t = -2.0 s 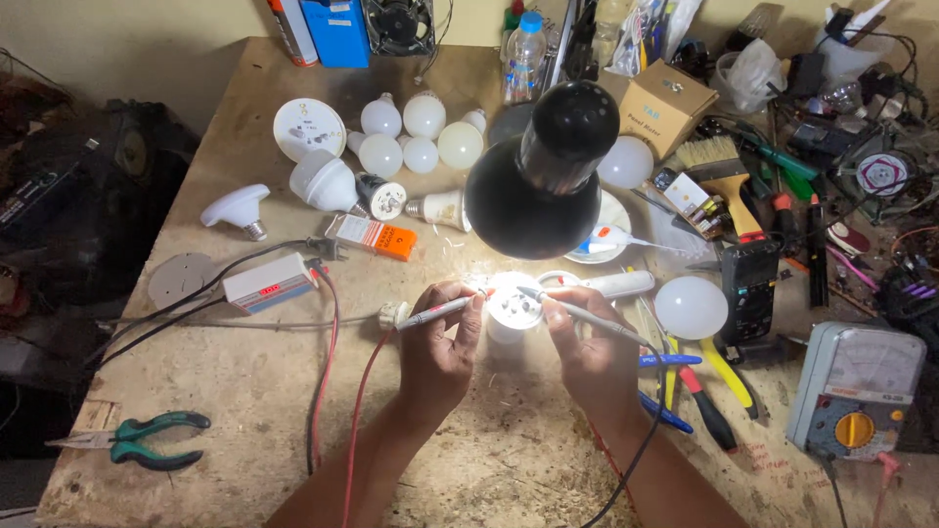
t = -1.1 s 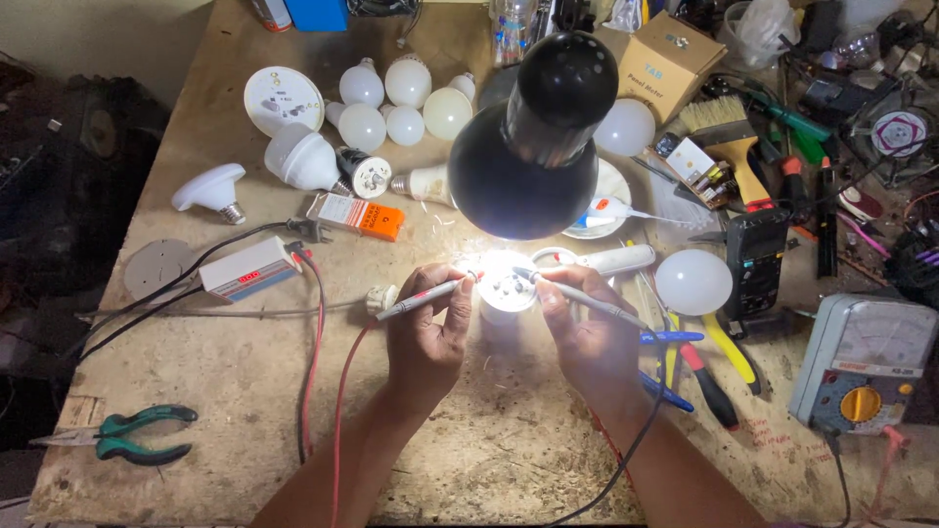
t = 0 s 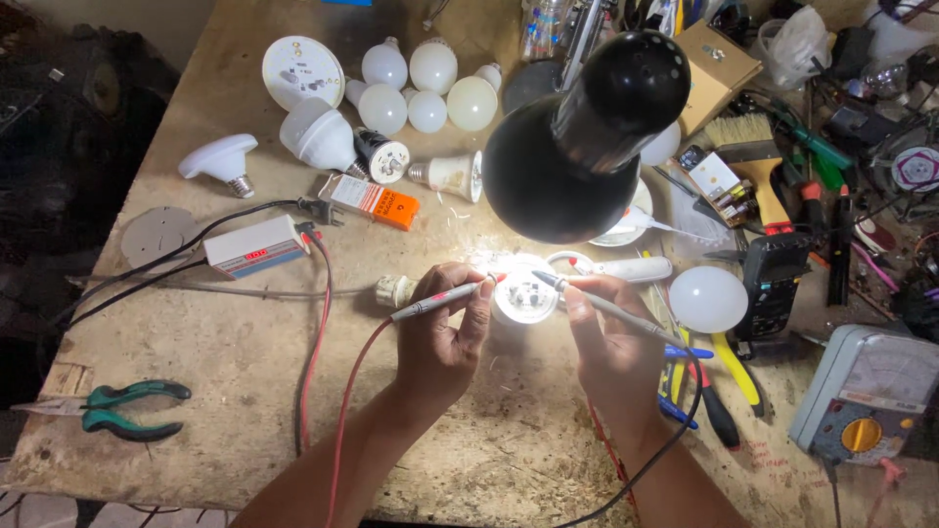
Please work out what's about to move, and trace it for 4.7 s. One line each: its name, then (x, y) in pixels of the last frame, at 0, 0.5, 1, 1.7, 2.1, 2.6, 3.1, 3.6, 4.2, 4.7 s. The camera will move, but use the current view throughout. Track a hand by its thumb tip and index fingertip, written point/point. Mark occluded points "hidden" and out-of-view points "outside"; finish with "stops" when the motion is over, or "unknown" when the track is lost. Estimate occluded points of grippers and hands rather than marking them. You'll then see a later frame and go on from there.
left hand: (485, 288)/(487, 287) (490, 284)/(490, 282) (484, 288)/(483, 284) (485, 289)/(485, 288) (487, 289)/(485, 287) (487, 291)/(485, 288) (483, 297)/(490, 296) (488, 302)/(494, 304) stops

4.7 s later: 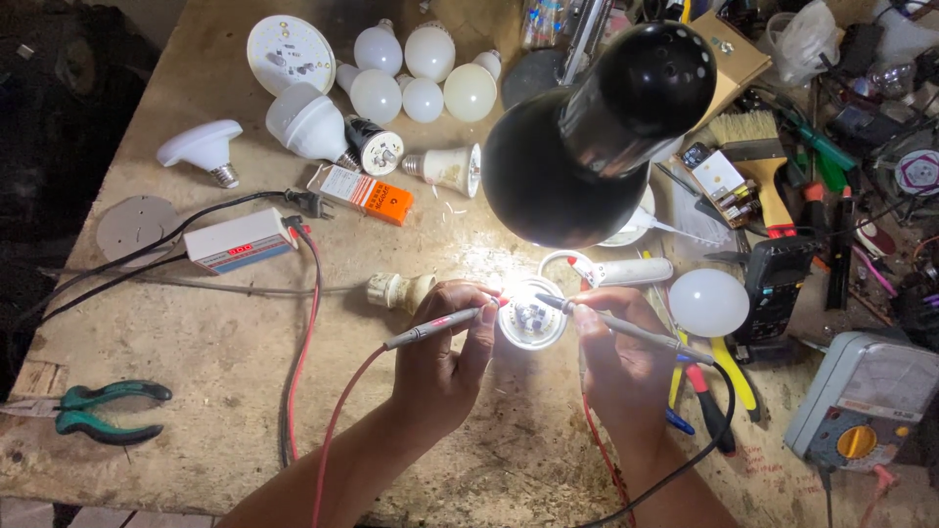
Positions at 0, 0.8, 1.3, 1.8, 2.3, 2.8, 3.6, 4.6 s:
grey test probe with red tip and red lead: (446, 323) (429, 303) (421, 265) (426, 254) (435, 283) (436, 286) (446, 289) (439, 283)
grey test probe with black tip and black lead: (607, 321) (607, 301) (612, 310) (614, 311) (604, 322) (600, 326) (601, 324) (610, 312)
opened white LED bulb with exposed board: (531, 314) (522, 300) (511, 292) (520, 294) stops
left hand: (487, 311)/(492, 310) (470, 297)/(472, 291) (462, 263)/(465, 261) (473, 256)/(479, 268) (477, 277)/(482, 276) stops
right hand: (586, 314)/(577, 309) (588, 289)/(579, 286) (584, 295)/(577, 290) (586, 305)/(580, 298) (582, 318)/(582, 303) (578, 325)/(578, 310) (580, 321)/(577, 304) (587, 305)/(583, 296)

